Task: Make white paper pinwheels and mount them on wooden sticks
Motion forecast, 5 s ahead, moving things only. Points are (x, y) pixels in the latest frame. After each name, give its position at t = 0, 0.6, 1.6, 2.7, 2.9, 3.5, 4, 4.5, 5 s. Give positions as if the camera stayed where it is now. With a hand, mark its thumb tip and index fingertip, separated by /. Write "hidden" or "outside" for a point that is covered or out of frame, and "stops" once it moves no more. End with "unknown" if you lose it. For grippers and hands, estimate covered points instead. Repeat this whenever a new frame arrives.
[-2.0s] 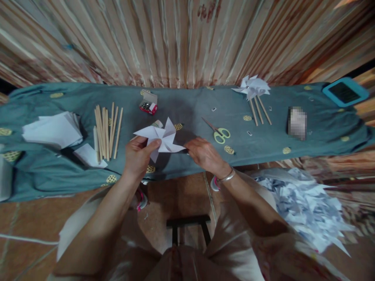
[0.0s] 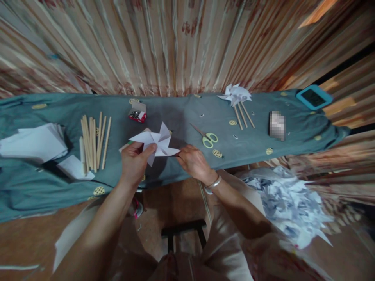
white paper pinwheel: (157, 144) (157, 142) (162, 144) (162, 145) (161, 144) (163, 147) (162, 148) (162, 149) (160, 151)
left hand: (160, 144)/(155, 141) (159, 142)/(156, 140) (164, 146)/(162, 142) (163, 146)/(161, 143) (163, 147)/(161, 143) (165, 149)/(163, 145) (164, 150)/(163, 146) stops
right hand: (176, 157)/(177, 160) (184, 153)/(181, 157) (166, 150)/(165, 150) (165, 149)/(165, 149) (165, 149)/(165, 150) (163, 149)/(166, 150) (163, 150)/(166, 151) (161, 151)/(164, 152) (160, 153)/(164, 153)

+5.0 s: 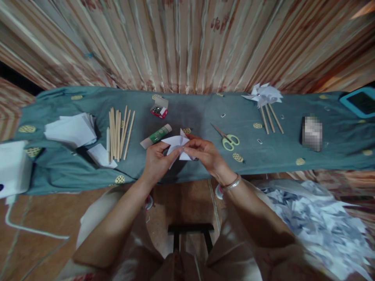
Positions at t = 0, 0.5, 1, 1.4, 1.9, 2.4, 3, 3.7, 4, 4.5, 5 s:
left hand: (185, 148)/(182, 142) (187, 150)/(182, 143) (189, 151)/(182, 152) (190, 150)/(186, 147) (190, 150)/(186, 146) (191, 150)/(186, 146) (190, 149)/(186, 147) (190, 149)/(185, 147) (189, 149)/(185, 147) (189, 150)/(185, 148) (190, 151)/(186, 150)
right hand: (181, 149)/(184, 150) (183, 149)/(183, 134) (184, 150)/(186, 136) (185, 149)/(189, 135) (187, 149)/(192, 136) (187, 149)/(192, 138) (186, 149)/(191, 140) (186, 149)/(192, 141) stops

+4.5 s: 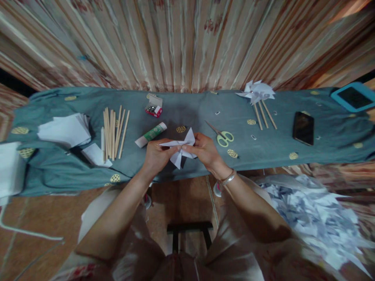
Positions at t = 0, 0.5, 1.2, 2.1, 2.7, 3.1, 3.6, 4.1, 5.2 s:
white paper pinwheel: (180, 146) (181, 147) (185, 144) (183, 145) (183, 142) (180, 142) (172, 142) (170, 142) (174, 150)
small metal thumbtack: (180, 147) (181, 148) (185, 144) (183, 146) (183, 143) (180, 143) (172, 143) (170, 142) (174, 151)
left hand: (183, 147)/(180, 145) (184, 148)/(180, 148) (186, 144)/(182, 141) (188, 149)/(185, 141) (186, 143)/(181, 136) (184, 144)/(179, 137) (174, 144)/(170, 137) (172, 144)/(167, 136) (180, 153)/(172, 145)
right hand: (180, 147)/(186, 139) (180, 148)/(187, 140) (184, 143)/(191, 136) (182, 145)/(189, 137) (182, 144)/(187, 136) (180, 143)/(182, 136) (170, 143)/(174, 136) (170, 142)/(173, 137) (176, 157)/(176, 144)

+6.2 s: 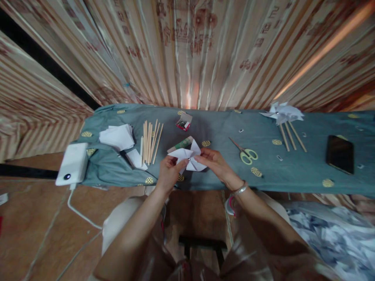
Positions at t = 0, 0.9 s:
white paper pinwheel: (189, 158) (198, 154)
small metal thumbtack: (189, 158) (198, 155)
left hand: (192, 159)/(189, 154) (176, 143)/(179, 143)

